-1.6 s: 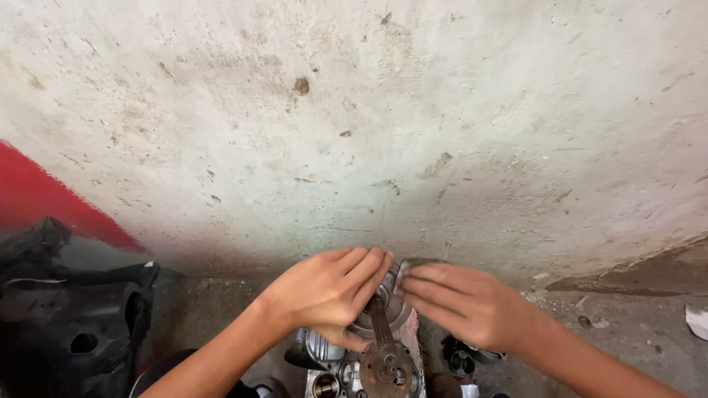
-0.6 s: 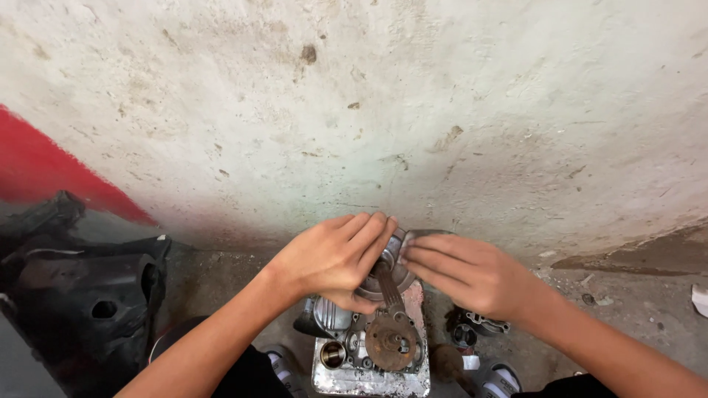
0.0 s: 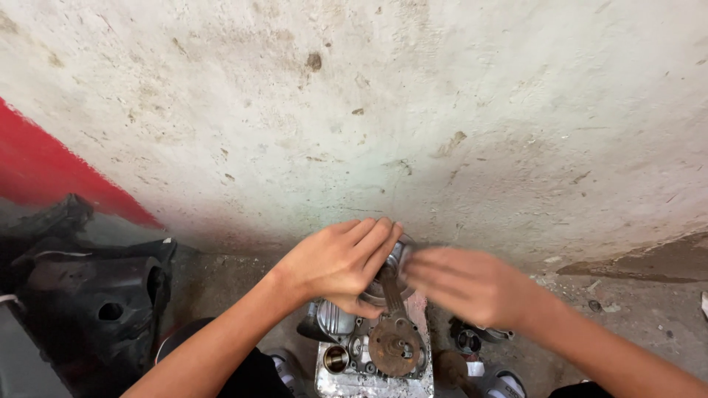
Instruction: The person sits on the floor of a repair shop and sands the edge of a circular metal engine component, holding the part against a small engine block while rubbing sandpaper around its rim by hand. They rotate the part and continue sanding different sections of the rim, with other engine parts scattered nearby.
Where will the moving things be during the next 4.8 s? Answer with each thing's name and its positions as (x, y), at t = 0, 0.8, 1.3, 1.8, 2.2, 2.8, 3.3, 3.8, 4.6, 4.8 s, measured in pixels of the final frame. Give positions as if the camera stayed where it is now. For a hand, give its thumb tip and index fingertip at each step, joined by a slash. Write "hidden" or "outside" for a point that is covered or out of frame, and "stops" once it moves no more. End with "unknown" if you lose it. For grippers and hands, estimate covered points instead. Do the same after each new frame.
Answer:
folded piece of sandpaper: (407, 256) (407, 251) (403, 259) (401, 267) (406, 281) (408, 261) (405, 277) (410, 254) (402, 277) (413, 245)
right hand: (426, 290)/(409, 274) (428, 290)/(406, 273) (432, 284)/(407, 270) (425, 304)/(404, 287) (426, 318)/(406, 299) (424, 279)/(410, 274) (429, 313)/(404, 292) (433, 282)/(413, 263) (423, 309)/(407, 293) (432, 275)/(417, 256)

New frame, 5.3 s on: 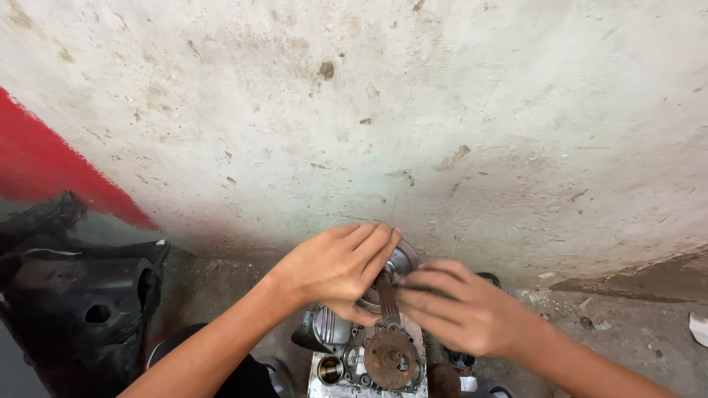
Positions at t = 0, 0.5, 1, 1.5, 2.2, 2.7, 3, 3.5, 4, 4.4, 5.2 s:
folded piece of sandpaper: (404, 282) (409, 264) (408, 283) (404, 281) (402, 280) (412, 258) (407, 273) (405, 263) (400, 278) (401, 279) (408, 281)
right hand: (417, 316)/(402, 298) (421, 285)/(410, 279) (417, 305)/(409, 294) (423, 310)/(404, 293) (422, 315)/(404, 296) (434, 287)/(419, 269) (416, 305)/(410, 294) (417, 289)/(409, 278) (419, 316)/(402, 296) (413, 310)/(403, 295) (427, 315)/(412, 295)

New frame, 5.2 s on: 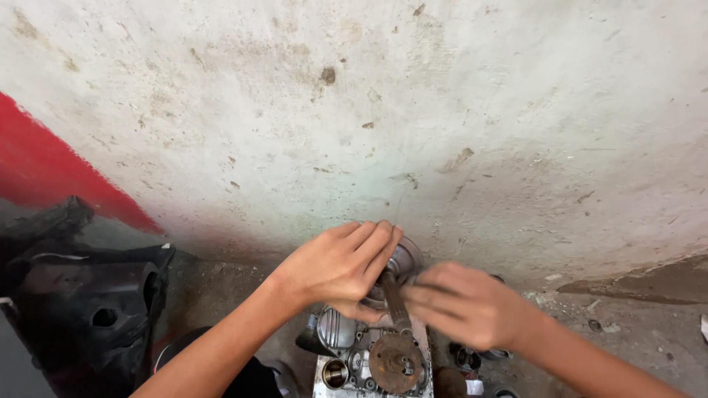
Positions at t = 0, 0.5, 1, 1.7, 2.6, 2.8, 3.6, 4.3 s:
round metal pulley with splined shaft: (387, 276) (383, 273) (383, 279) (383, 276) (376, 266) (381, 267) stops
folded piece of sandpaper: (410, 286) (410, 264) (403, 286) (402, 282) (399, 281) (416, 252) (411, 263) (423, 251)
left hand: (387, 311)/(390, 228) (384, 313)/(386, 223) (368, 316)/(389, 230) (362, 310)/(387, 228) (387, 308)/(380, 220) (383, 305)/(384, 220) (389, 303)/(385, 222) (393, 278)/(395, 220)
right hand: (429, 320)/(414, 301) (424, 283)/(414, 275) (423, 324)/(401, 303) (418, 318)/(405, 298) (421, 314)/(406, 295) (436, 280)/(421, 261) (420, 289)/(411, 276) (435, 275)/(428, 259)

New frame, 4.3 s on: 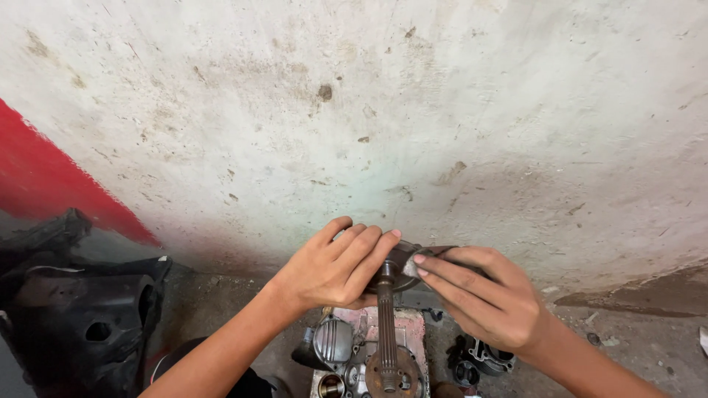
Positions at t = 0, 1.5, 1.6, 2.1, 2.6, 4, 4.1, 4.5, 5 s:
round metal pulley with splined shaft: (384, 274) (425, 285) (423, 285) (385, 290) (375, 287) (371, 280) (371, 281) (369, 280) (367, 289)
folded piece of sandpaper: (419, 259) (458, 241) (457, 235) (425, 269) (394, 261) (397, 277) (399, 281) (396, 276) (393, 289)
left hand: (391, 287)/(392, 229) (421, 315)/(420, 214) (426, 317)/(416, 217) (409, 323)/(380, 237) (377, 306)/(367, 237) (388, 311)/(366, 239) (387, 308)/(367, 239) (386, 307)/(364, 239) (377, 318)/(366, 248)
right hand: (431, 282)/(424, 266) (459, 305)/(445, 266) (477, 299)/(447, 264) (451, 334)/(422, 292) (412, 309)/(390, 278) (402, 322)/(388, 290) (402, 330)/(390, 297) (396, 317)/(390, 283) (404, 314)/(384, 304)

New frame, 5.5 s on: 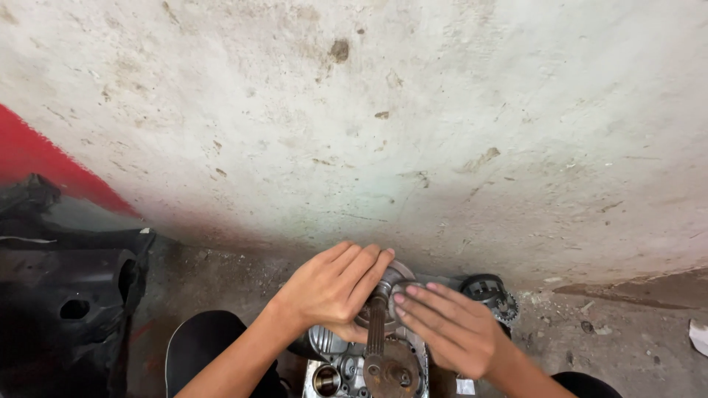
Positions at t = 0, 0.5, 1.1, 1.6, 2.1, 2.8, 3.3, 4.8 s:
folded piece of sandpaper: (405, 292) (400, 301) (400, 309) (409, 291) (401, 309) (397, 302) (403, 287) (402, 304)
left hand: (390, 329)/(383, 249) (388, 340)/(380, 250) (378, 338)/(381, 254) (378, 339)/(380, 253) (373, 339)/(380, 254) (379, 337)/(378, 252) (370, 334)/(377, 250) (385, 331)/(381, 250)
right hand: (425, 316)/(404, 304) (402, 334)/(390, 318) (408, 353)/(391, 333) (420, 311)/(405, 302) (405, 350)/(393, 335) (403, 338)/(393, 329) (412, 313)/(401, 299) (404, 354)/(393, 335)

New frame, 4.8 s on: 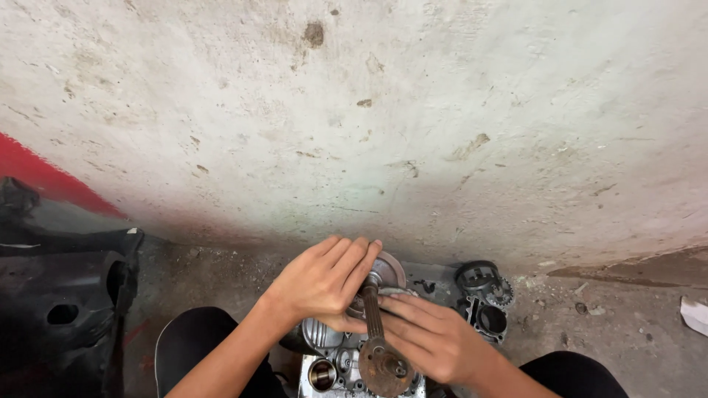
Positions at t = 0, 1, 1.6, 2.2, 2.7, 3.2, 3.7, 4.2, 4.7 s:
folded piece of sandpaper: (394, 294) (392, 294) (394, 288) (398, 277) (391, 291) (397, 280) (397, 288) stops
left hand: (378, 322)/(371, 241) (377, 325)/(369, 242) (381, 332)/(370, 241) (370, 323)/(369, 239) (379, 327)/(368, 238) (374, 324)/(372, 238) (380, 330)/(371, 240) (369, 332)/(376, 248) (368, 334)/(379, 252)
right hand: (398, 343)/(386, 325) (394, 345)/(382, 326) (397, 315)/(389, 304) (406, 317)/(393, 294) (396, 326)/(382, 308) (416, 315)/(397, 293) (406, 323)/(393, 302) (404, 332)/(394, 313) (408, 332)/(393, 311)

